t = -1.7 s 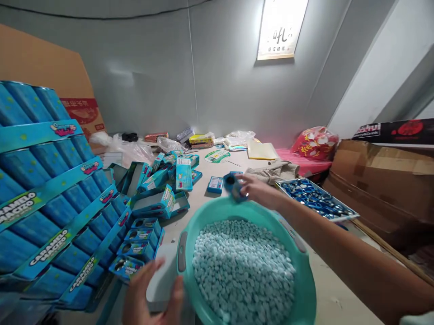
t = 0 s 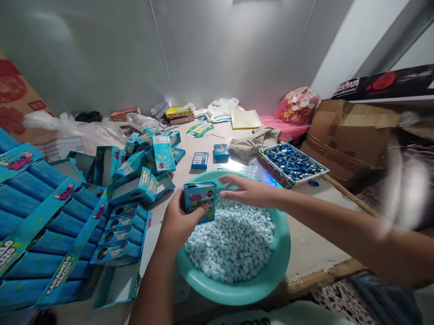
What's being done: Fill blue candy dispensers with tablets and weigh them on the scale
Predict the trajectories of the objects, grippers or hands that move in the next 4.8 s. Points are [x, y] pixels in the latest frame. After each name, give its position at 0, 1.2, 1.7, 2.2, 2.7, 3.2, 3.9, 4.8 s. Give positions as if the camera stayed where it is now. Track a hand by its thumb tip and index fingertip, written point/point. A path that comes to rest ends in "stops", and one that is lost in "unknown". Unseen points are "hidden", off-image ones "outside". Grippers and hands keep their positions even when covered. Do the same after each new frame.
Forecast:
blue candy dispenser: [200, 201] [192, 194] [191, 194] [206, 204] [203, 213] [205, 215] [209, 218] [205, 214]
handful of pale blue tablets: hidden hidden [207, 222] [227, 197] [205, 193] [203, 192] [196, 198] [194, 207]
left hand: [209, 203]/[198, 190] [199, 201]/[186, 193] [198, 200]/[185, 192] [215, 213]/[211, 193] [213, 216]/[212, 211] [212, 219]/[213, 214] [216, 223]/[217, 210] [213, 222]/[213, 213]
right hand: [216, 197]/[214, 187] [201, 255]/[193, 214] [201, 234]/[196, 218] [215, 201]/[218, 196] [194, 186]/[205, 184] [193, 188]/[203, 189] [198, 185]/[204, 194] [202, 183]/[197, 197]

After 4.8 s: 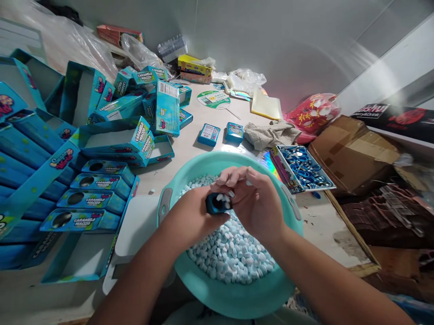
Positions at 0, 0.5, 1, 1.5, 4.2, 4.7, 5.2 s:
blue candy dispenser: [218, 203] [218, 205] [216, 199] [211, 201] [214, 185] [215, 189] [213, 199]
handful of pale blue tablets: hidden hidden hidden hidden hidden [213, 242] [239, 210]
left hand: [229, 216]/[228, 205] [226, 212]/[228, 195] [225, 205]/[229, 181] [222, 205]/[231, 190] [221, 205]/[216, 174] [217, 201]/[217, 173] [222, 211]/[226, 194]
right hand: [245, 167]/[235, 184] [255, 171]/[199, 183] [230, 185]/[222, 189] [222, 190]/[213, 194] unknown

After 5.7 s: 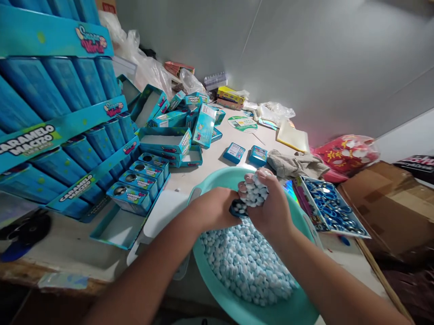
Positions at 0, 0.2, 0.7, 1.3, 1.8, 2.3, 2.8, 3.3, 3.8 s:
blue candy dispenser: [238, 209] [240, 209] [236, 208] [238, 207] [236, 205] [237, 202] [234, 191] [229, 190] [226, 189]
left hand: [242, 221]/[246, 210] [242, 219]/[245, 209] [242, 217]/[246, 207] [243, 219]/[247, 209] [244, 217]/[244, 207] [245, 214]/[248, 203] [246, 199]/[248, 188] [247, 197]/[248, 183] [245, 196]/[248, 182]
right hand: [258, 173]/[262, 178] [259, 172]/[261, 181] [273, 172]/[267, 181] [265, 177]/[261, 184] [268, 174]/[262, 187] [291, 164]/[248, 167] [266, 172]/[252, 161] [243, 182]/[241, 190] [240, 186]/[239, 188]

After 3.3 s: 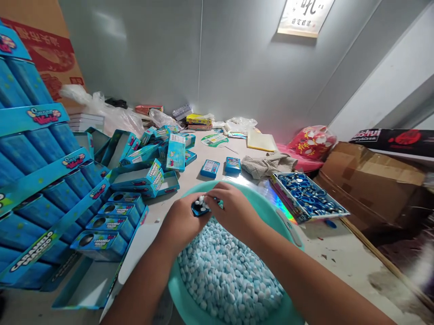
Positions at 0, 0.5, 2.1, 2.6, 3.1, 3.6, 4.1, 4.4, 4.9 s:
blue candy dispenser: [201, 208] [198, 207] [104, 272] [102, 281] [107, 270] [134, 256] stops
left hand: [213, 210]/[214, 196] [211, 209]/[213, 196] [124, 275]/[96, 255] [120, 281]/[93, 275] [126, 270]/[95, 258] [125, 282]/[117, 256] outside/[31, 299] outside/[30, 301] outside/[30, 304]

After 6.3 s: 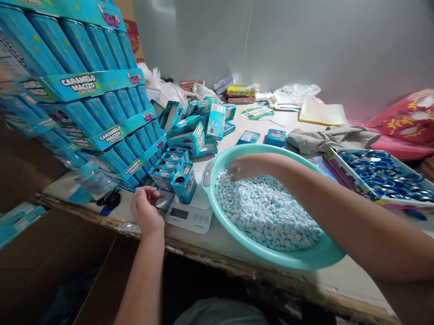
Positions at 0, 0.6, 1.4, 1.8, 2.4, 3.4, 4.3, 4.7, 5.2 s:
blue candy dispenser: [184, 184] [184, 184] [187, 182] [210, 159] [210, 158] [190, 181] stops
left hand: [140, 189]/[153, 191] [142, 188]/[154, 191] [196, 188]/[185, 172] [211, 172]/[231, 160] [211, 172]/[229, 166] [144, 188]/[137, 180] [91, 206]/[111, 197] [95, 205]/[113, 197] [108, 204]/[116, 198]
right hand: [231, 180]/[229, 175] [234, 143]/[232, 145] [235, 147]/[233, 151] [235, 145]/[235, 150] [238, 144]/[236, 149] [238, 150]/[236, 153] [238, 154]/[235, 151] [237, 184]/[230, 174] [243, 196]/[238, 198]

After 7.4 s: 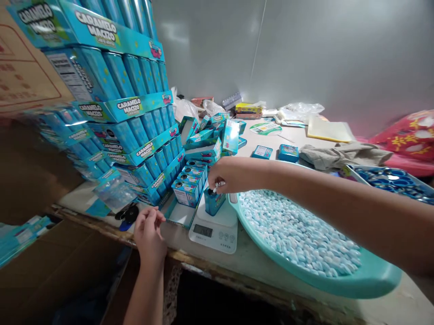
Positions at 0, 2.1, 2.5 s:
right hand: [219, 188]/[214, 191] [230, 183]/[227, 186] [219, 186]/[208, 188]

